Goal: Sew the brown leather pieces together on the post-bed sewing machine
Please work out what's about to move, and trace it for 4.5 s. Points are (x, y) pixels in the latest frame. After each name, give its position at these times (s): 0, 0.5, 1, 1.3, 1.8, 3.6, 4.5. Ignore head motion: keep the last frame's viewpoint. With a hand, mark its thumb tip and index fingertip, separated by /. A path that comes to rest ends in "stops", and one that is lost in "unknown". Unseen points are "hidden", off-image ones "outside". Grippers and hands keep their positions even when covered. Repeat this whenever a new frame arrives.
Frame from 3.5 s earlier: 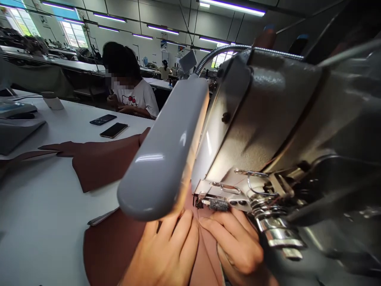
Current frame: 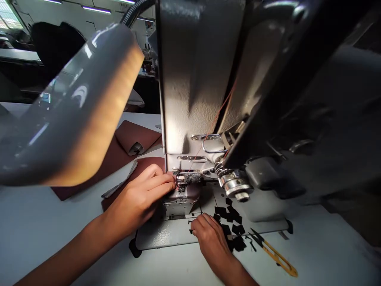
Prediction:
brown leather workpiece: (140, 173) (128, 188) (125, 193) (122, 196) (149, 166) (143, 169) (125, 183)
left hand: (158, 187)/(175, 192) (161, 188)/(176, 192) (152, 199)/(178, 195) (152, 196)/(177, 193) (159, 192)/(179, 189) (160, 188)/(177, 188) (162, 181)/(173, 184)
right hand: (202, 227)/(196, 235) (186, 196)/(180, 194) (187, 202)/(181, 194) (190, 202)/(181, 194) (191, 204)/(180, 195) (215, 196)/(211, 201) (186, 199)/(178, 196)

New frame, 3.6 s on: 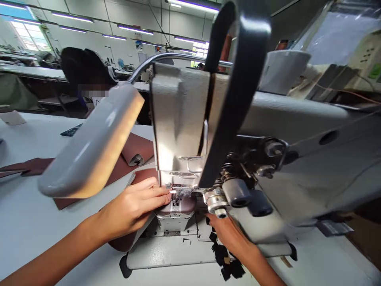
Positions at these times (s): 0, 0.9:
brown leather workpiece: (140, 181) (123, 194)
left hand: (155, 200)/(171, 202) (158, 194)/(168, 197)
right hand: (211, 211)/(208, 217) (180, 213)/(171, 210)

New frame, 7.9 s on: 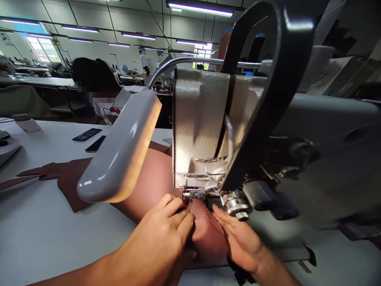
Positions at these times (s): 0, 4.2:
brown leather workpiece: (167, 191) (176, 196)
left hand: (193, 243)/(191, 239) (180, 237)/(190, 215)
right hand: (211, 208)/(199, 219) (205, 220)/(190, 210)

